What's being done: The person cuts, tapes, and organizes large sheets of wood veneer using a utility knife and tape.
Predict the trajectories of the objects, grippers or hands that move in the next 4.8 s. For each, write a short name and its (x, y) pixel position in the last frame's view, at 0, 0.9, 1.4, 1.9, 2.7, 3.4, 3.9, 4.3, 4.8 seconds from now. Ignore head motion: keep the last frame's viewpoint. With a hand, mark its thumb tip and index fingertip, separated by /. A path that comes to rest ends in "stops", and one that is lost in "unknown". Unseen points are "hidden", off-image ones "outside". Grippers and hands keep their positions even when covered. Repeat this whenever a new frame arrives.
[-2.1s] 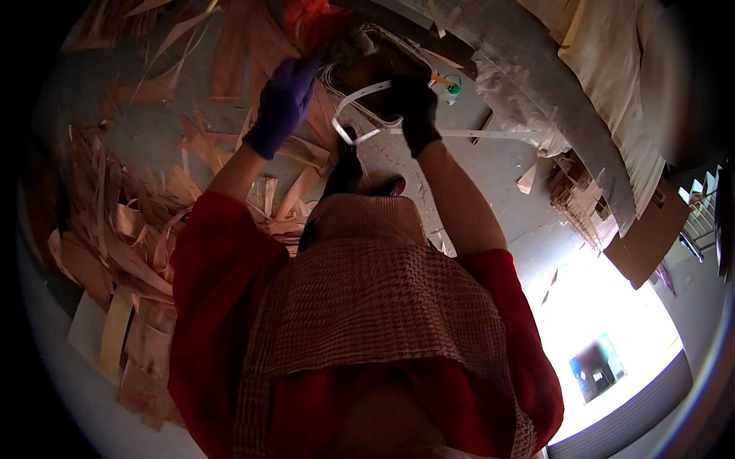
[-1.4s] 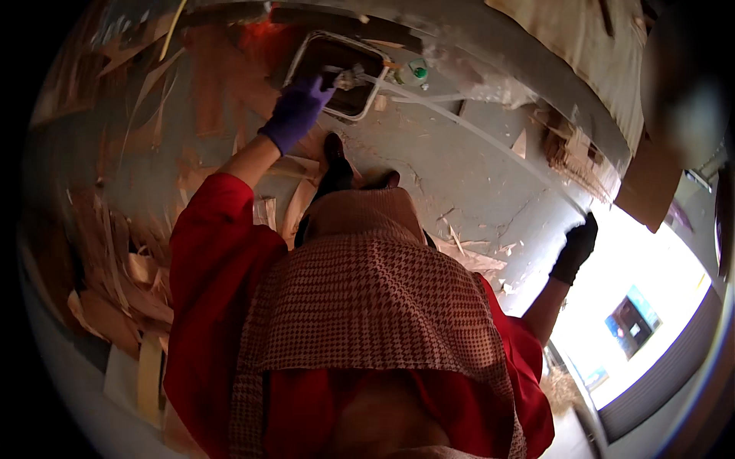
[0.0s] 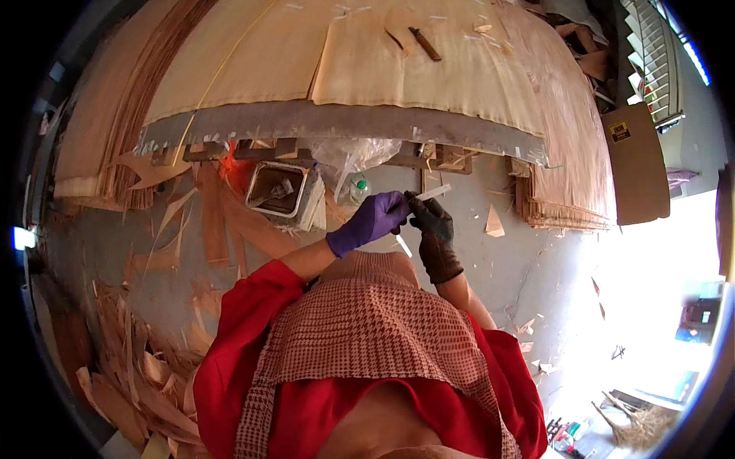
long white perforated tape strip: (423, 197) (388, 165) (643, 152) (366, 5) (344, 43) (350, 78) (335, 76) (342, 85) (340, 89)
left hand: (407, 208)/(407, 212) (350, 136)/(356, 145) (294, 71)/(299, 73) (333, 46)/(309, 32) (323, 46)/(324, 34) (305, 46)/(298, 34) (315, 88)/(300, 70) (313, 93)/(314, 76) (302, 94)/(292, 76)
right hand: (415, 203)/(410, 195) (416, 170)/(406, 157) (668, 108)/(667, 100) (371, 5)/(366, 12) (335, 42)/(333, 46) (356, 70)/(357, 84) (327, 71)/(329, 78) (334, 92)/(331, 90) (333, 83)/(332, 94)

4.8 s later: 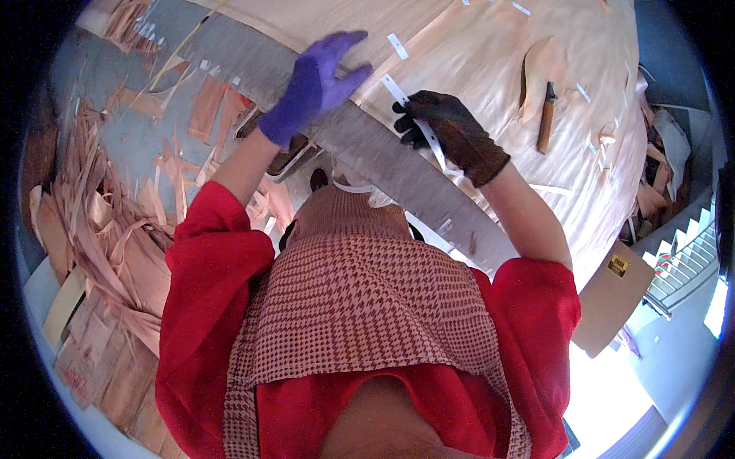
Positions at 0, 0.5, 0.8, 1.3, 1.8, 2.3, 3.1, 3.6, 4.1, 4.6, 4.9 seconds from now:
long white perforated tape strip: (413, 115) (394, 117) (402, 112) (575, 121) (561, 161) (512, 134) (510, 157) (637, 203) (565, 70) (527, 53) (539, 64)
left hand: (364, 72)/(368, 39) (349, 102)/(368, 75) (350, 103)/(374, 78) (398, 79)/(431, 64) (499, 81)/(524, 95) (499, 82)/(525, 94) (498, 125)/(520, 119) (500, 120)/(519, 114) (518, 60)/(516, 46) (519, 55)/(526, 39) (516, 61)/(527, 46)
right hand: (411, 103)/(400, 112) (371, 105)/(374, 111) (399, 121)/(403, 119) (579, 132)/(566, 128) (570, 168)/(555, 171) (517, 113)/(514, 124) (519, 143)/(520, 141) (676, 206)/(678, 197) (565, 66)/(559, 57) (524, 50)/(525, 49) (539, 64)/(542, 68)

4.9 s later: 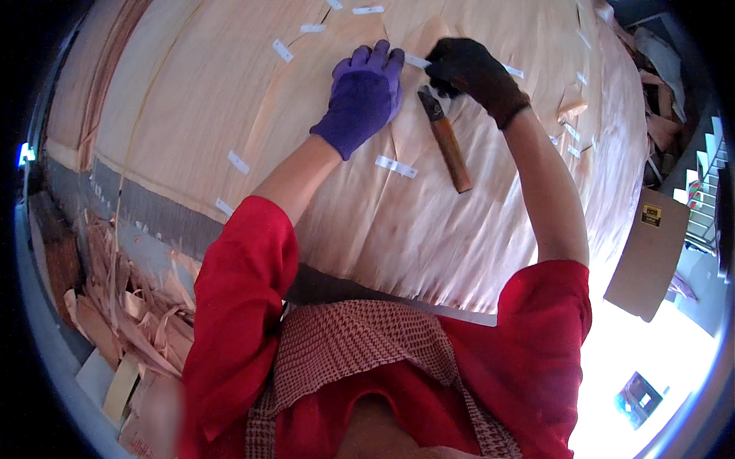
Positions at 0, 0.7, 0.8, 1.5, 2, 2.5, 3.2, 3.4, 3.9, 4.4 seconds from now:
long white perforated tape strip: (430, 67) (506, 77) (484, 69) (494, 104) (499, 139) (539, 130) (431, 162) (426, 175) (477, 146) (593, 260)
left hand: (395, 82)/(399, 54) (430, 48)/(437, 37) (432, 44)/(435, 36) (428, 39)/(453, 24) (456, 78)/(472, 60) (469, 111)/(476, 93) (390, 133)/(374, 98) (388, 137)/(388, 106) (389, 134)/(392, 110) (464, 154)/(455, 130)
right hand: (427, 67)/(438, 69) (481, 22)/(472, 25) (453, 25)/(448, 28) (474, 64)/(470, 75) (488, 112)/(479, 118) (534, 128)/(537, 127) (403, 124)/(401, 133) (401, 141)/(406, 154) (457, 117)/(461, 103) (616, 236)/(606, 227)

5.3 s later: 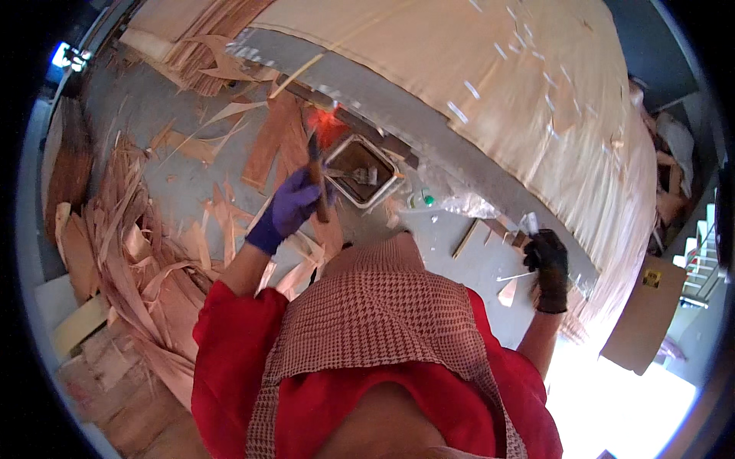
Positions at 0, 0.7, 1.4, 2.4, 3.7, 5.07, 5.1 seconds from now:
wooden-handled utility knife: (317, 178) (220, 242) (163, 120) (202, 45) outside outside outside
long white perforated tape strip: (531, 247) (373, 163) (352, 121) hidden hidden hidden hidden
left hand: (317, 188)/(326, 164) (221, 245)/(222, 235) (162, 123)/(171, 114) (203, 46)/(207, 44) outside outside outside
right hand: (538, 236)/(533, 238) (378, 160)/(374, 161) (348, 114)/(362, 106) (391, 184)/(406, 191) outside outside outside

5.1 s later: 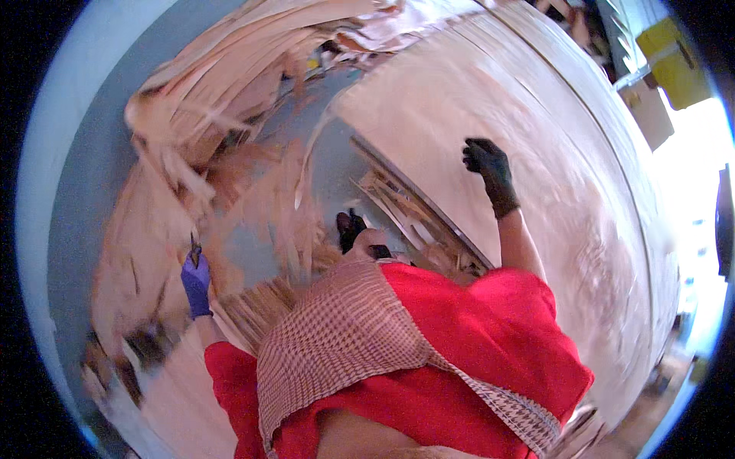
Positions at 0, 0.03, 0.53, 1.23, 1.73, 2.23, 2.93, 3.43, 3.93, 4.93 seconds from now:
wooden-handled utility knife: (195, 252) (197, 237) (326, 138) (604, 307) (659, 277) (695, 250) (639, 314) (631, 312) (615, 263) (626, 231)
shorter white perforated tape strip: hidden hidden hidden (691, 187) (676, 188) (682, 247) (646, 330) (629, 315) (611, 270) (612, 247)
left hand: (201, 256)/(199, 250) (203, 239)/(201, 234) (330, 158)/(338, 141) (605, 98)/(612, 96) (663, 196)/(658, 195) (604, 213)/(603, 199) (669, 225)/(668, 216) (594, 279)/(603, 266) (598, 240)/(604, 235) (598, 213)/(607, 203)
right hand: (473, 144)/(465, 139) (469, 139)/(462, 134) (380, 152)/(373, 149) (615, 294)/(616, 280) (660, 258)/(661, 250) (706, 234)/(701, 223) (634, 320)/(627, 318) (634, 301)/(628, 293) (609, 255)/(609, 247) (626, 217)/(619, 214)

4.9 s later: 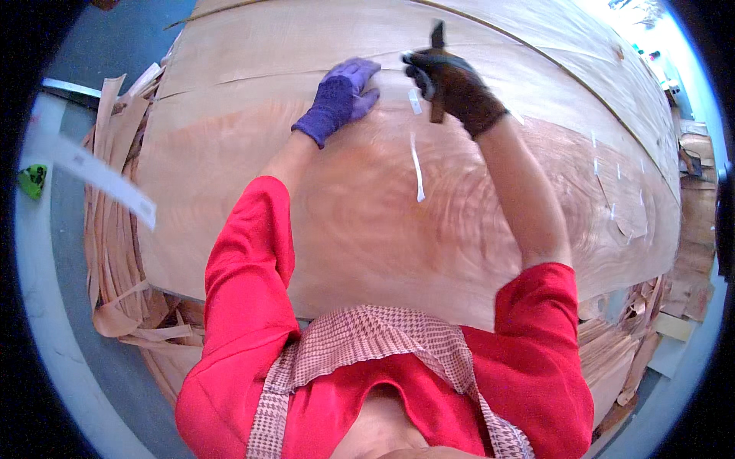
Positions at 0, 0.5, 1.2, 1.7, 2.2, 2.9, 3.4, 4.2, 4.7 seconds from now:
wooden-handled utility knife: (438, 73) (412, 69) (565, 138) (313, 123) (328, 101) (360, 116) (187, 157) (181, 143) (182, 171)
shorter white perforated tape strip: (415, 120) (419, 120) (527, 149) (298, 182) (313, 153) (330, 129) (172, 163) (161, 150) (175, 156)
left hand: (373, 90)/(377, 65) (378, 87)/(394, 74) (300, 136)/(303, 118) (278, 123)/(284, 112) (284, 118)/(293, 92) (289, 123)/(297, 107) (178, 142)/(173, 113) (173, 138)/(181, 126) (175, 151)/(185, 137)
right hand: (414, 57)/(404, 63) (403, 90)/(409, 89) (540, 118)/(533, 111) (286, 117)/(295, 113) (328, 135)/(313, 113) (347, 123)/(357, 136) (179, 156)/(187, 160) (174, 153)/(180, 161) (178, 163)/(187, 168)

